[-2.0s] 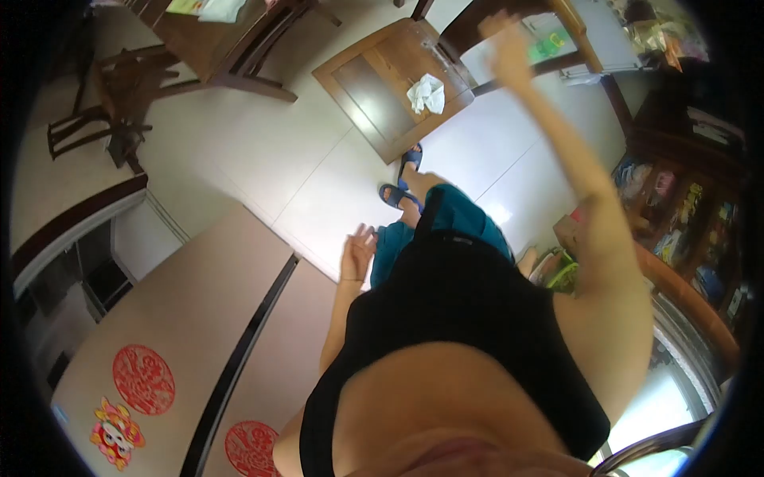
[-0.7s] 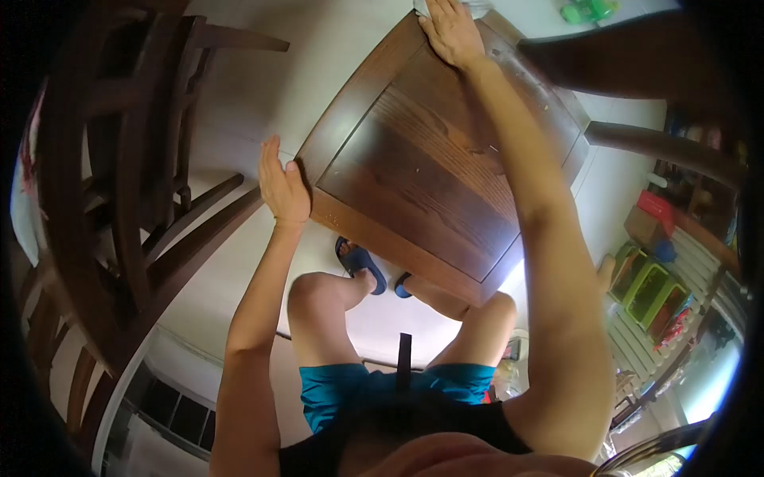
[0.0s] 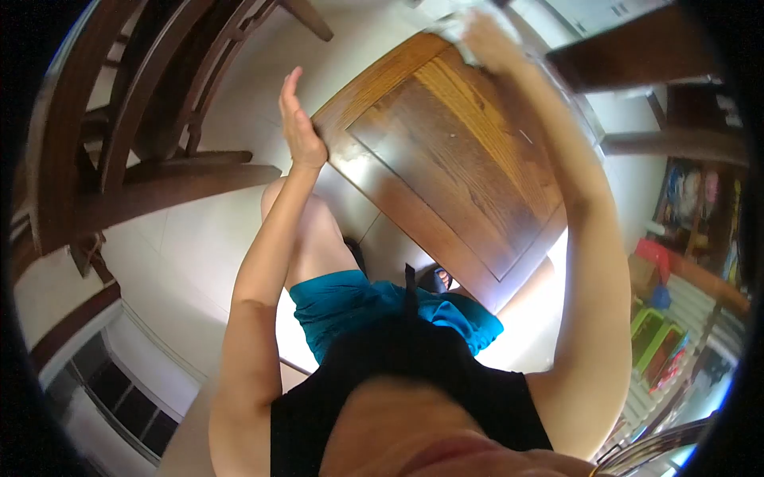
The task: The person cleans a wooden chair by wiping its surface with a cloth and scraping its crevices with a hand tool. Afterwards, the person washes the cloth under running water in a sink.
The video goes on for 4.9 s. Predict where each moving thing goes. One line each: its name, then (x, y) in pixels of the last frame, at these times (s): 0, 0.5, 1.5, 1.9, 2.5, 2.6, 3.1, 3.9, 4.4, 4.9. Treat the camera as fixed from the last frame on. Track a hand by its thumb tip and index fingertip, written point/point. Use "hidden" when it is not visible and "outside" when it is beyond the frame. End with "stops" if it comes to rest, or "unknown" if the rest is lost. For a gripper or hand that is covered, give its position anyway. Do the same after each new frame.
white cleaning cloth: (468, 30) (376, 97) (386, 106) (546, 227) (525, 117) (565, 171) (486, 33) (499, 27) (498, 24) (494, 18)
left hand: (297, 108)/(295, 71) (225, 131)/(251, 88) (317, 90)/(312, 63) (331, 90)/(322, 62) (320, 100)/(306, 71) (318, 103)/(305, 71) (313, 103)/(301, 75) stops
right hand: (459, 45)/(454, 28) (393, 113)/(387, 90) (355, 153)/(362, 107) (521, 226)/(541, 199) (507, 125)/(526, 106) (547, 164)/(564, 149) (475, 34)/(493, 19) (474, 10)/(503, 5) (458, 9)/(500, 1) outside

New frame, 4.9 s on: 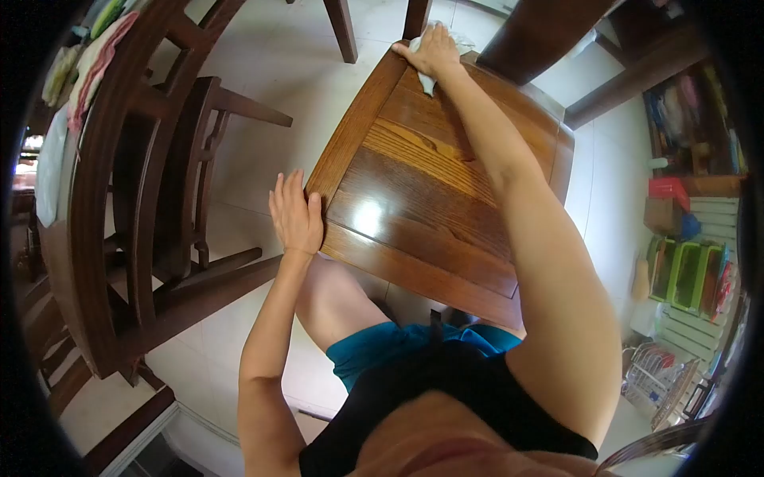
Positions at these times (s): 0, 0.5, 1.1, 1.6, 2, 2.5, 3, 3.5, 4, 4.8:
white cleaning cloth: (434, 50) (426, 54) (412, 60) (440, 71) (449, 58) (438, 59) (421, 59) (499, 99) (578, 115) (541, 92)
right hand: (394, 50)/(431, 27) (398, 51)/(428, 31) (388, 76)/(393, 51) (405, 74)/(430, 52) (421, 55)/(453, 42) (415, 70)/(425, 53) (397, 70)/(403, 51) (479, 112)/(489, 94) (564, 124)/(578, 112) (519, 89)/(531, 76)

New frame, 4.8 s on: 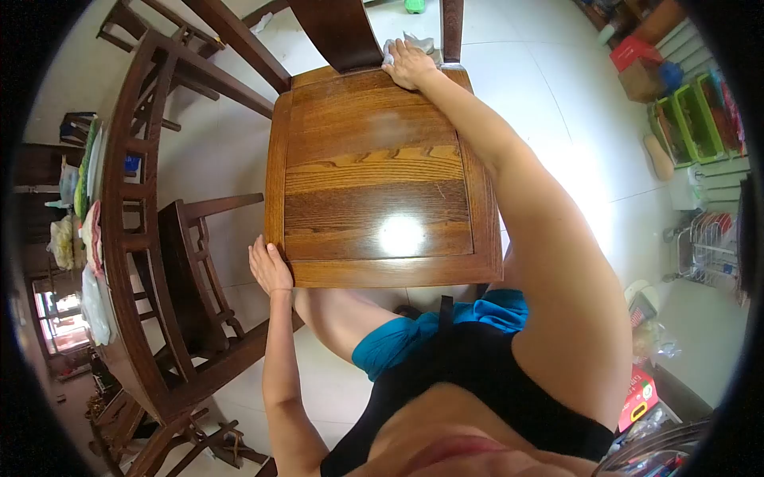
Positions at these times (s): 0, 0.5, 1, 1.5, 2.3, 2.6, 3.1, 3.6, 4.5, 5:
white cleaning cloth: (409, 51) (415, 62) (569, 107) (433, 87) (436, 91) (356, 119) (286, 160) (289, 193) (297, 249) (433, 247)
right hand: (386, 65)/(394, 44) (404, 64)/(424, 46) (566, 95)/(572, 101) (438, 80)/(442, 51) (439, 113)/(428, 94) (363, 143)/(348, 120) (298, 167)/(281, 152) (293, 140)/(279, 128) (272, 285)/(276, 274) (451, 297)/(423, 270)

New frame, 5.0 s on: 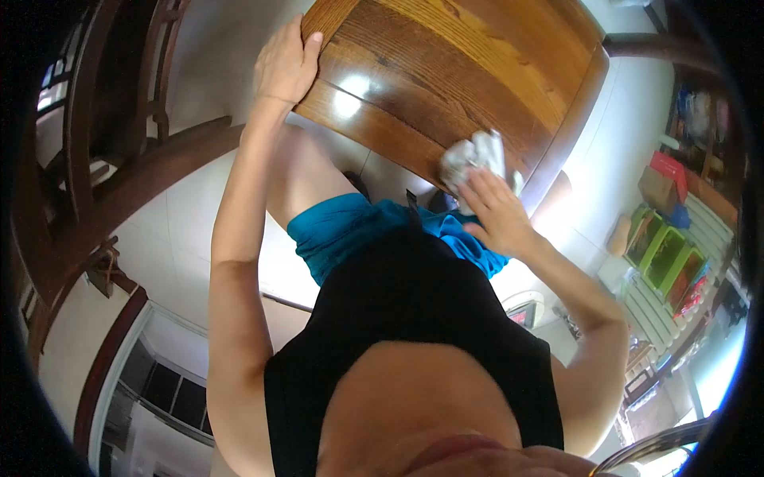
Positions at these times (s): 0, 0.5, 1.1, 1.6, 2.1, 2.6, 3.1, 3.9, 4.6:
white cleaning cloth: (477, 163) (434, 118) (366, 60) outside outside outside outside outside outside

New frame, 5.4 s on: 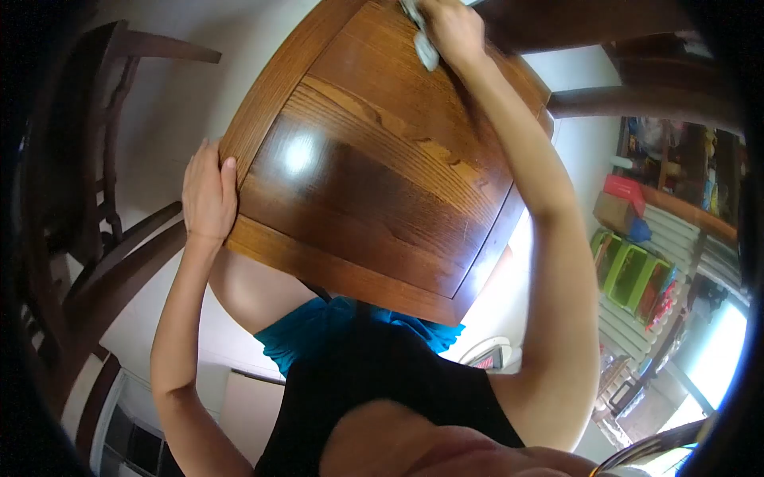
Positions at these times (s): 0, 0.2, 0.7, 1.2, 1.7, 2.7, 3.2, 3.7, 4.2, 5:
white cleaning cloth: (420, 30) (308, 58) (356, 18) (449, 34) (552, 90) (579, 177) (551, 175) (552, 119) (547, 117) (461, 289)
left hand: (229, 158)/(218, 139) (231, 158)/(218, 140) (230, 156)/(219, 138) (232, 156)/(220, 139) (236, 163)/(229, 144) (243, 165)/(234, 146) (237, 165)/(226, 143) (243, 163)/(236, 144) (242, 162)/(234, 143) (217, 159)/(212, 138)
right hand: (426, 21)/(423, 12) (326, 32)/(320, 25) (385, 30)/(373, 19) (463, 64)/(458, 44) (535, 96)/(536, 96) (574, 185)/(579, 170) (547, 173)/(552, 169) (550, 125)/(549, 117) (550, 116)/(548, 117) (480, 272)/(468, 266)

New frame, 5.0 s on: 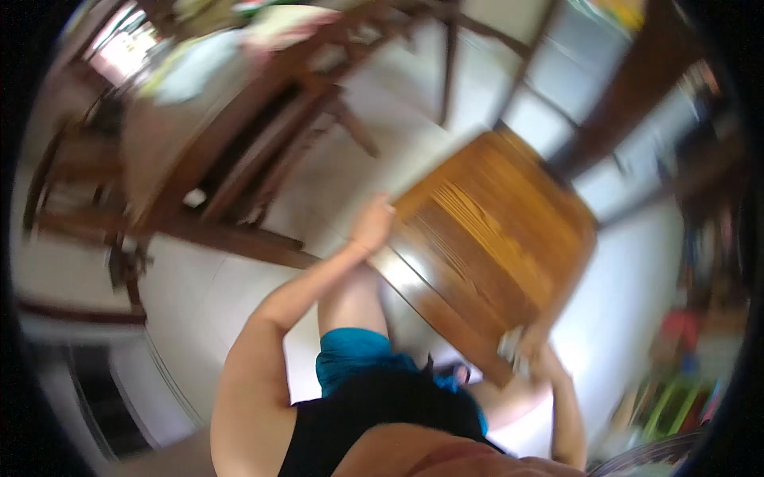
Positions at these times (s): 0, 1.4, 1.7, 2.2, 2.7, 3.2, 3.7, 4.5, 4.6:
white cleaning cloth: (513, 351) hidden hidden hidden hidden (454, 316) (348, 240) (466, 257) (466, 257)
black smartphone: hidden hidden hidden hidden hidden (285, 226) (274, 243) (334, 229) (390, 255)

